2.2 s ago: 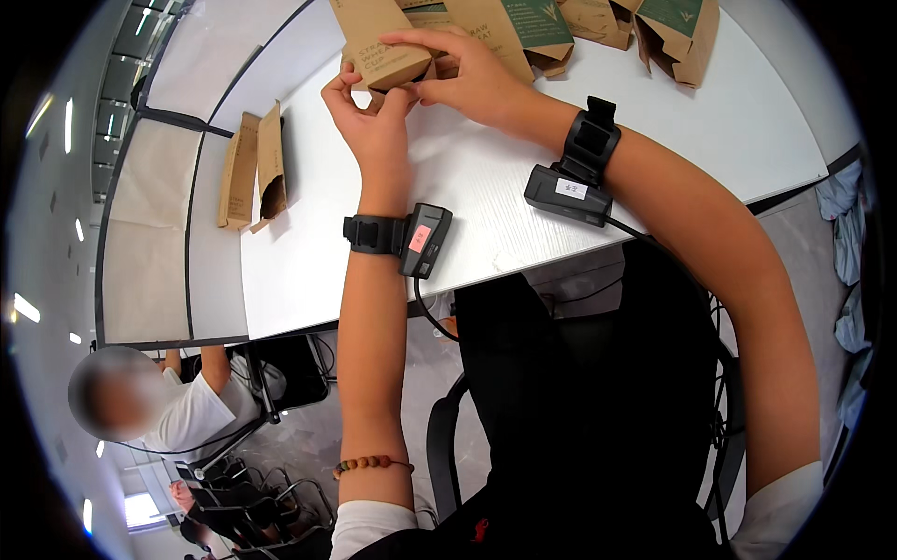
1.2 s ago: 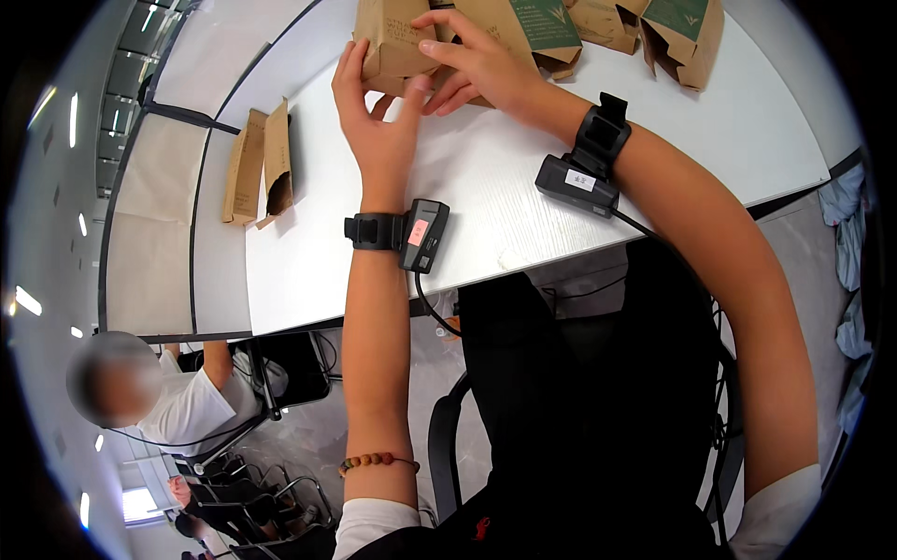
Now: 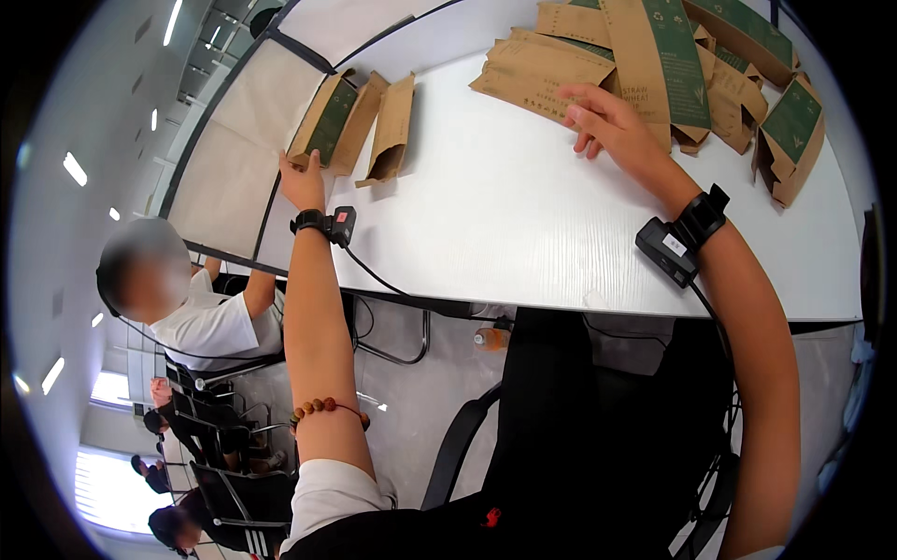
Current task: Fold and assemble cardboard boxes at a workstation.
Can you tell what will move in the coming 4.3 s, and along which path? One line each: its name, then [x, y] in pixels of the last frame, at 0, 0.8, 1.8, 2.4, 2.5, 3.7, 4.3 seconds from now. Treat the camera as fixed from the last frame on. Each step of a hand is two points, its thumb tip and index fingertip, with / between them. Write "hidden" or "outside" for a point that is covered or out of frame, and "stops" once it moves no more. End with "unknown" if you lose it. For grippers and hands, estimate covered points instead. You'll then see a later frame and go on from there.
brown and green cardboard box: [322, 122] [332, 105] [337, 118] stops
brown and green cardboard box: [391, 130] [391, 130] [495, 101] [503, 102] [504, 105] [493, 80] [515, 105]
left hand: [317, 148]/[289, 147] [332, 125]/[325, 96] [531, 110]/[480, 103] [509, 133]/[513, 125] [509, 135]/[516, 127] [514, 124]/[431, 61] [556, 144]/[513, 84]
right hand: [574, 103]/[559, 93] [577, 106]/[561, 119] [548, 117]/[551, 86] [538, 121]/[523, 113] [537, 120]/[523, 113] [551, 94]/[548, 61] [553, 116]/[532, 75]

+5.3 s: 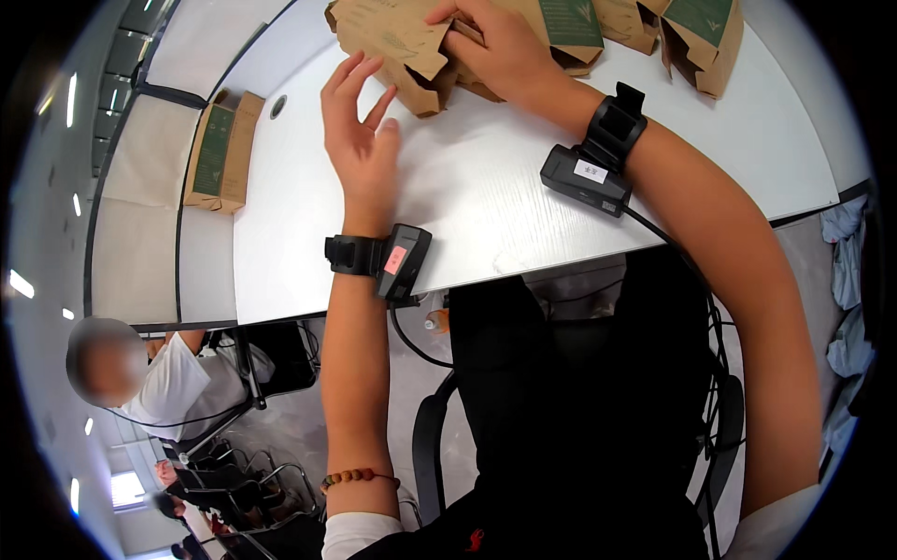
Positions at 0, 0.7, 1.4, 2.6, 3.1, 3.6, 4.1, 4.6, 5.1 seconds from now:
brown and green cardboard box: [397, 45] [378, 55] [400, 40] [393, 43] [395, 48] [392, 54] [394, 56] [362, 55] [294, 81]
left hand: [406, 100]/[378, 55] [342, 78]/[362, 72] [384, 92]/[370, 50] [414, 99]/[398, 74] [400, 91]/[380, 75] [396, 98]/[352, 71] [414, 107]/[367, 59] [389, 102]/[299, 77] [300, 127]/[249, 119]
right hand: [442, 30]/[438, 21] [407, 87]/[379, 39] [405, 86]/[397, 17] [414, 87]/[397, 11] [422, 91]/[395, 16] [424, 86]/[394, 16] [433, 87]/[388, 37] [409, 93]/[388, 31] [414, 100]/[392, 91]

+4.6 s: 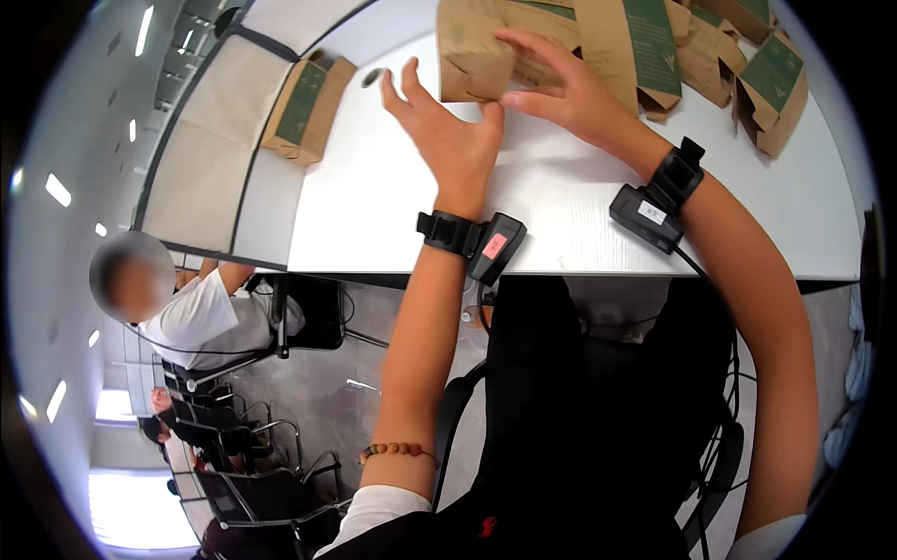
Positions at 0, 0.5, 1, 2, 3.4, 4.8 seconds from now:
brown and green cardboard box: [296, 105] [296, 105] [296, 105] [299, 109] [308, 118] [304, 197]
brown and green cardboard box: [327, 109] [327, 109] [327, 109] [330, 111] [341, 159] [341, 159]
brown and green cardboard box: [474, 50] [401, 57] [274, 83] [277, 89] [298, 209] hidden
left hand: [487, 97]/[411, 55] [399, 100]/[351, 81] [256, 117]/[236, 112] [316, 145]/[303, 157] [291, 270]/[277, 259] [308, 235]/[283, 225]
right hand: [510, 94]/[500, 34] [511, 101]/[490, 88] [518, 111]/[506, 107] [516, 115]/[510, 112] [520, 104]/[509, 104] [529, 103]/[523, 109]

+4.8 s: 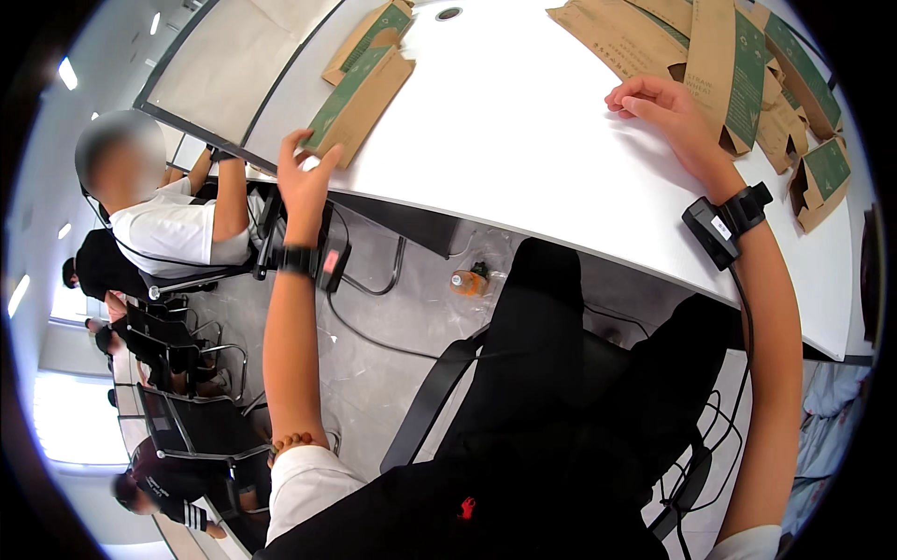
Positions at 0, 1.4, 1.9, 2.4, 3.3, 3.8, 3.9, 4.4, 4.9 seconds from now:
brown and green cardboard box: [370, 35] [380, 37] [232, 132] [431, 96] [600, 57] [591, 52] [591, 51] [610, 56] [581, 31]
left hand: [337, 146]/[311, 128] [373, 66]/[334, 53] [212, 216]/[198, 210] [420, 129]/[360, 104] [593, 108]/[569, 61] [589, 98]/[553, 57] [590, 98]/[552, 56] [589, 105]/[601, 33] [562, 86]/[514, 48]
right hand: [628, 97]/[618, 100] [625, 101]/[616, 101] [631, 101]/[622, 103] [623, 103]/[619, 45] [594, 100]/[585, 44] [593, 96]/[576, 44] [593, 95]/[576, 45] [612, 103]/[590, 46] [616, 96]/[600, 50]

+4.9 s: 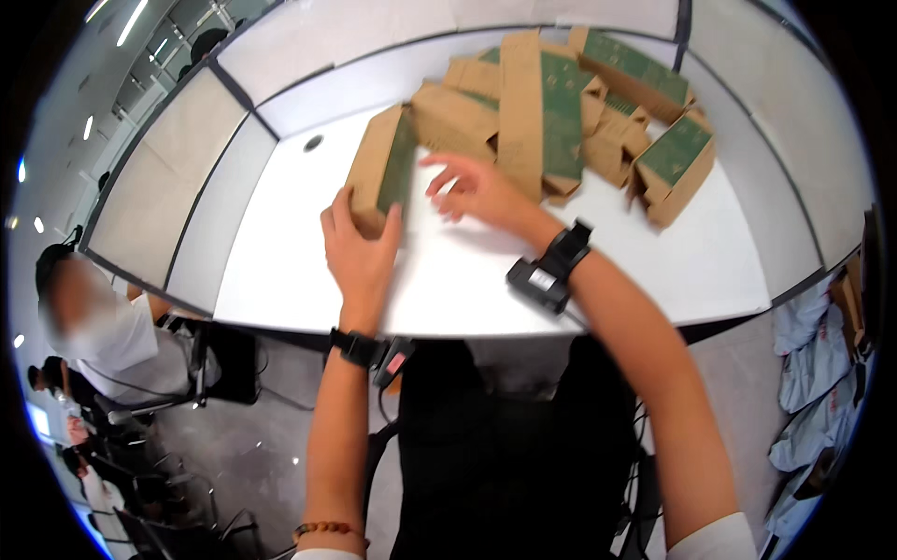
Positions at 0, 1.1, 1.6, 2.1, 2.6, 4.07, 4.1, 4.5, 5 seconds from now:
brown and green cardboard box: [381, 165] [141, 350] [170, 304] hidden hidden hidden hidden hidden hidden
brown and green cardboard box blank: [455, 119] [455, 119] [455, 119] [445, 124] [450, 138] [417, 128] [417, 129] [395, 131] [429, 156]
flattened brown and green carton: [540, 115] [540, 115] [540, 115] [540, 115] [572, 98] [566, 157] [566, 157] [669, 170] [650, 235]
left hand: [392, 208]/[350, 186] [150, 399]/[138, 396] [173, 317]/[146, 306] [231, 318]/[216, 287] [442, 164]/[427, 152] [439, 151]/[449, 148] [434, 150]/[443, 147] [420, 147]/[409, 130] [423, 166]/[390, 113]
right hand: [437, 200]/[421, 162] [466, 198]/[457, 191] [462, 203]/[455, 197] [464, 171]/[460, 159] [497, 156]/[518, 108] [454, 157]/[466, 137] [453, 156]/[463, 142] [568, 93]/[574, 95] [430, 201]/[443, 98]

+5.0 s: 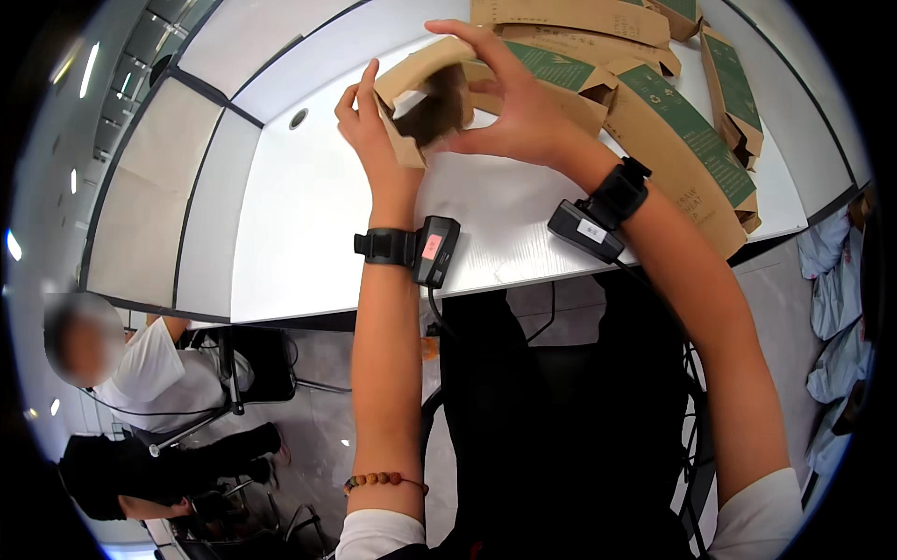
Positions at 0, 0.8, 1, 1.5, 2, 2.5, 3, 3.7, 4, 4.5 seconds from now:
left hand: [420, 111]/[373, 61] [401, 136]/[390, 105] [395, 136]/[398, 107] [428, 152]/[430, 122] [406, 148]/[387, 101] [401, 140]/[364, 93] [401, 135]/[371, 101] [415, 126]/[411, 129] [414, 120]/[409, 131] [425, 123]/[383, 107]
right hand: [437, 141]/[430, 28] [448, 138]/[422, 69] [446, 136]/[422, 68] [446, 118]/[418, 67] [448, 112]/[424, 61] [435, 131]/[416, 75] [434, 148]/[416, 75] [431, 123]/[423, 76] [437, 122]/[425, 77] [441, 126]/[428, 84]

